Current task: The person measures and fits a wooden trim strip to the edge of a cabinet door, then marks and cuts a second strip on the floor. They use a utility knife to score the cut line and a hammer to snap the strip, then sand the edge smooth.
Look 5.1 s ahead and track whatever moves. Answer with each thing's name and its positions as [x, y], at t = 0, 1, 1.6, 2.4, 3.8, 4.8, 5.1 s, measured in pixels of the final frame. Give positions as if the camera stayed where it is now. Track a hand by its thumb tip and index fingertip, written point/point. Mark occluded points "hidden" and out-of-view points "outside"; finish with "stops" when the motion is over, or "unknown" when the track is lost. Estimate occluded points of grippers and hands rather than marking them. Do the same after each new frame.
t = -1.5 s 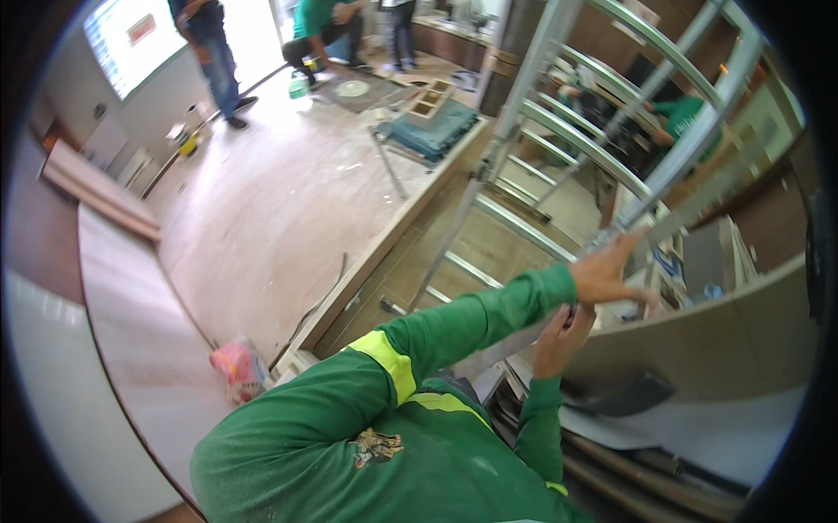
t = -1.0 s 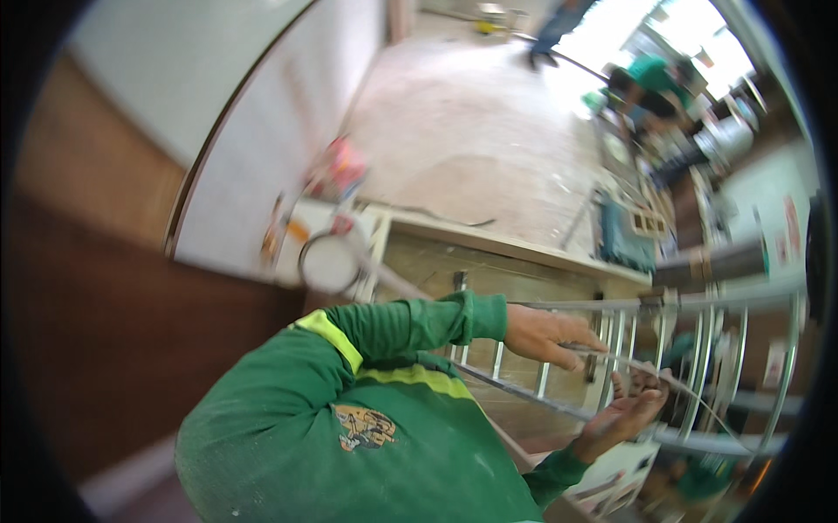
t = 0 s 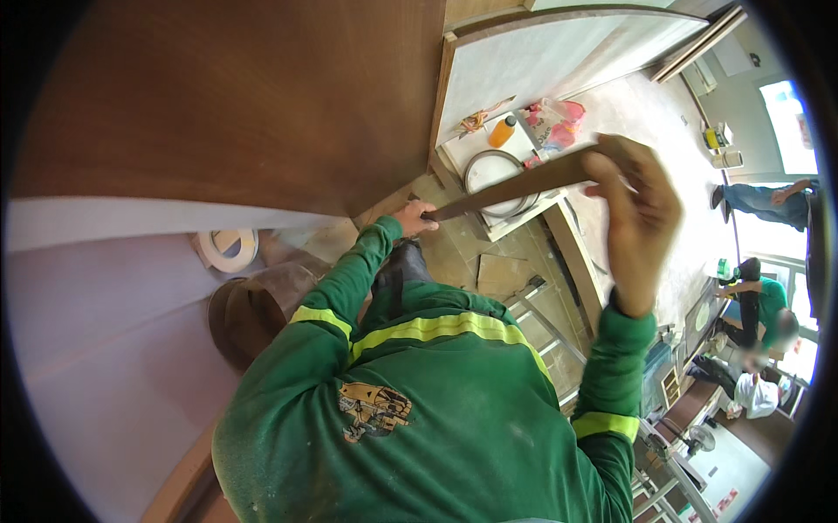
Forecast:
brown wooden trim strip: [511, 190] [474, 136] [479, 141] [372, 264] [588, 191] [543, 156] [495, 121]
left hand: [441, 232]/[438, 218] [447, 186]/[431, 168] [453, 202]/[440, 178] [424, 273]/[438, 257] [530, 240]/[536, 234] [493, 186]/[493, 182] [464, 155]/[456, 147]
right hand: [608, 176]/[612, 151] [508, 94]/[513, 83] [508, 108]/[509, 101] [473, 283]/[466, 256] [556, 182]/[541, 180] [611, 141]/[620, 123] [537, 110]/[556, 123]

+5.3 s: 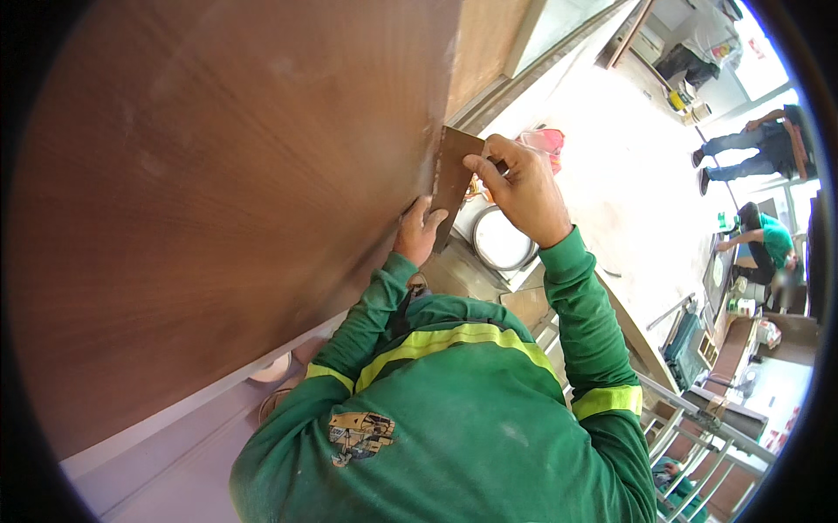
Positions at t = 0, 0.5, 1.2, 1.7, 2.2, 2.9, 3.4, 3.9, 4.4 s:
brown wooden trim strip: [448, 190] [449, 181] [470, 198] [428, 187] [470, 189] [413, 191] [423, 207] [547, 222] [599, 263]
brown cabinet door with white inner face: [223, 209] [223, 209] [223, 209] [223, 209] [223, 209] [223, 209] [223, 209] [227, 194] [209, 266]
left hand: [446, 215]/[432, 200] [466, 218]/[431, 187] [432, 207]/[421, 192] [408, 199]/[418, 210] unknown
right hand: [473, 162]/[492, 170] [460, 178]/[473, 186] [439, 187]/[445, 178] [438, 168]/[446, 160] [430, 180]/[440, 177] [462, 161]/[463, 159] [473, 168]/[474, 162] [557, 234]/[562, 250] [607, 276]/[615, 282]

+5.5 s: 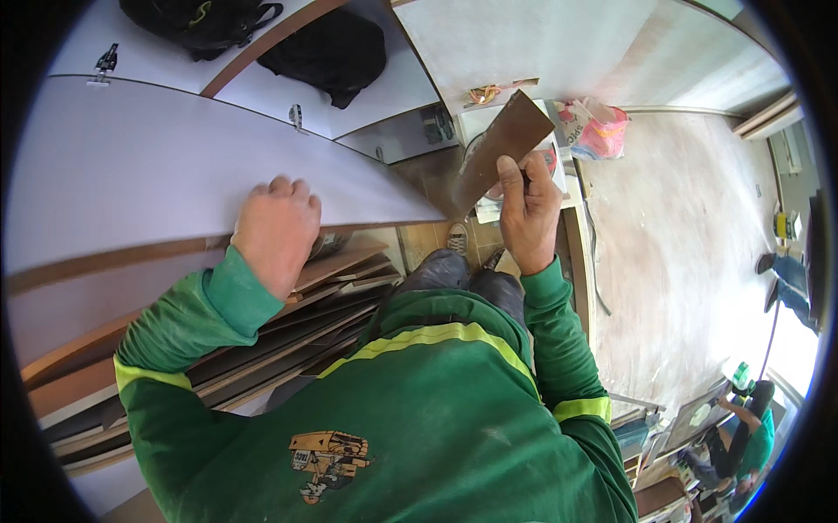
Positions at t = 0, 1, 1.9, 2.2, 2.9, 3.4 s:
brown wooden trim strip: [491, 157] [402, 107] [479, 100] [475, 102] [464, 91] [475, 81]
brown cabinet door with white inner face: [183, 170] [287, 190] stops
left hand: [292, 229]/[296, 217] [396, 181]/[380, 164] [458, 122]/[460, 116] [466, 117]/[466, 114] [461, 115]/[463, 113] [469, 116]/[476, 118]
right hand: [505, 160]/[512, 181] [387, 79]/[403, 93] [421, 71]/[423, 68] [408, 83]/[410, 75] [388, 72]/[394, 71] [388, 67]/[390, 60]

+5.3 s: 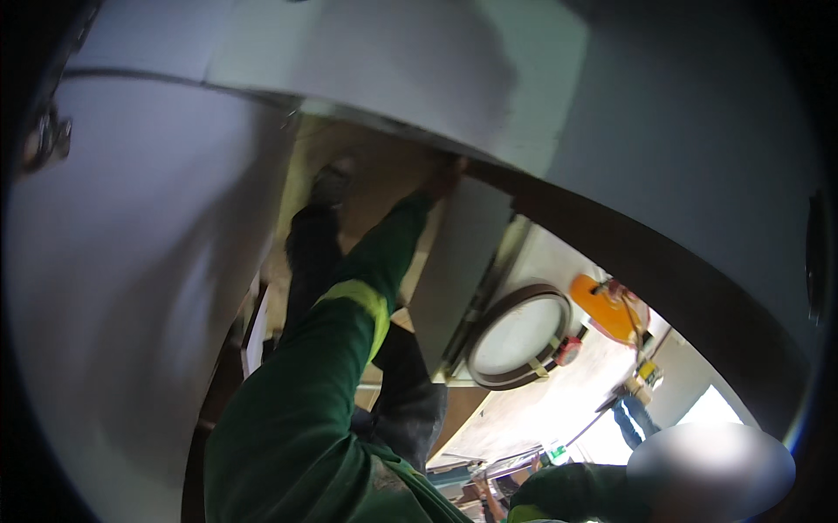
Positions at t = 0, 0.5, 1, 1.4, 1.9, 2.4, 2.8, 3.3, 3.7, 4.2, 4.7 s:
brown wooden trim strip: [602, 242] [679, 291] [683, 283] [694, 326] [744, 389] hidden hidden hidden hidden hidden hidden
left hand: [461, 161]/[463, 159] [484, 167]/[481, 157] [560, 207]/[536, 194] [672, 355]/[644, 263] [738, 427]/[784, 359] unknown

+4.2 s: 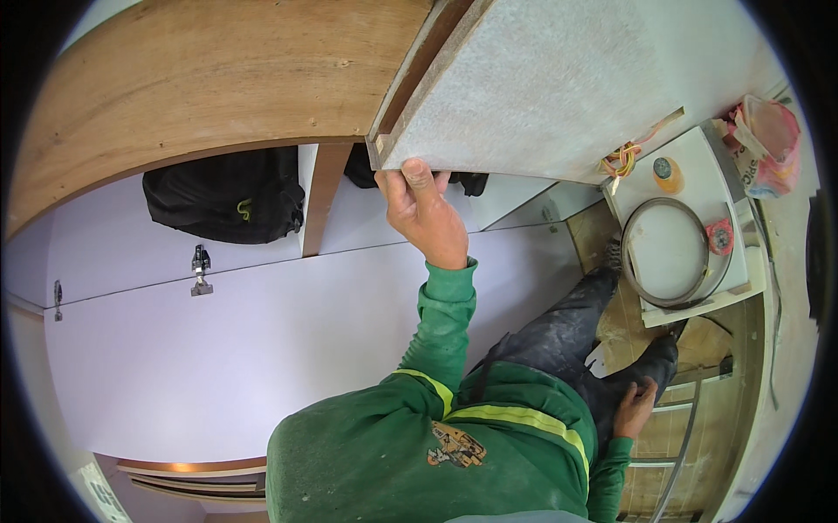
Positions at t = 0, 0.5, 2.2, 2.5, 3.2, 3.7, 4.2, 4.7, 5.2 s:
brown wooden trim strip: [395, 170] hidden [402, 230] [384, 235] [380, 241] [399, 241] hidden hidden hidden
left hand: [407, 163]/[414, 144] [526, 181]/[507, 168] [425, 239]/[431, 206] [406, 243]/[405, 205] [399, 250]/[403, 215] [427, 250]/[426, 215] [536, 214]/[455, 207] [659, 228]/[624, 207] [712, 229]/[697, 210]
right hand: [636, 386]/[647, 378] [656, 391]/[668, 387] [601, 423]/[602, 423] [562, 401]/[568, 399] [639, 432]/[643, 429] [699, 470]/[705, 467] [746, 460]/[744, 464] unknown

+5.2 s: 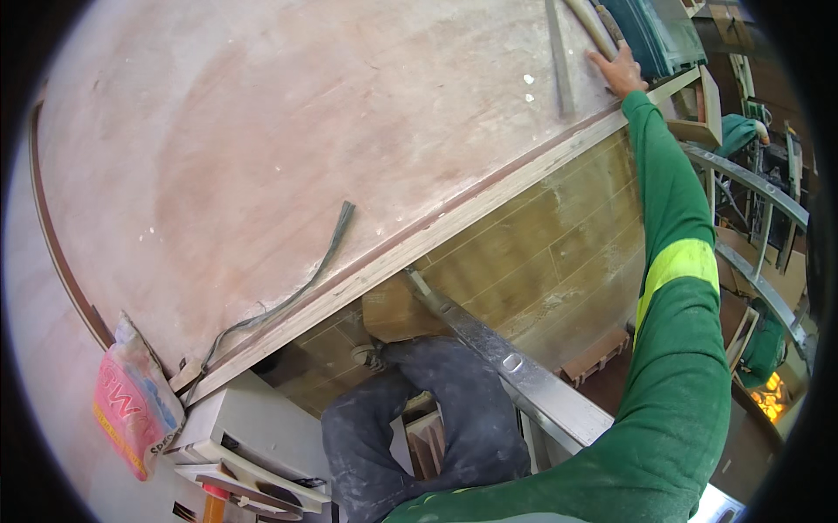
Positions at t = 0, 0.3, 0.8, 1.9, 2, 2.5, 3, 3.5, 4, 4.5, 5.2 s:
orange pencil: hidden [615, 24] [632, 35] hidden hidden hidden hidden outside hidden hidden hidden
left hand: outside outside [196, 513]/[192, 516] unknown
right hand: [589, 50]/[626, 42] [601, 30]/[632, 40] [634, 40]/[642, 46] unknown

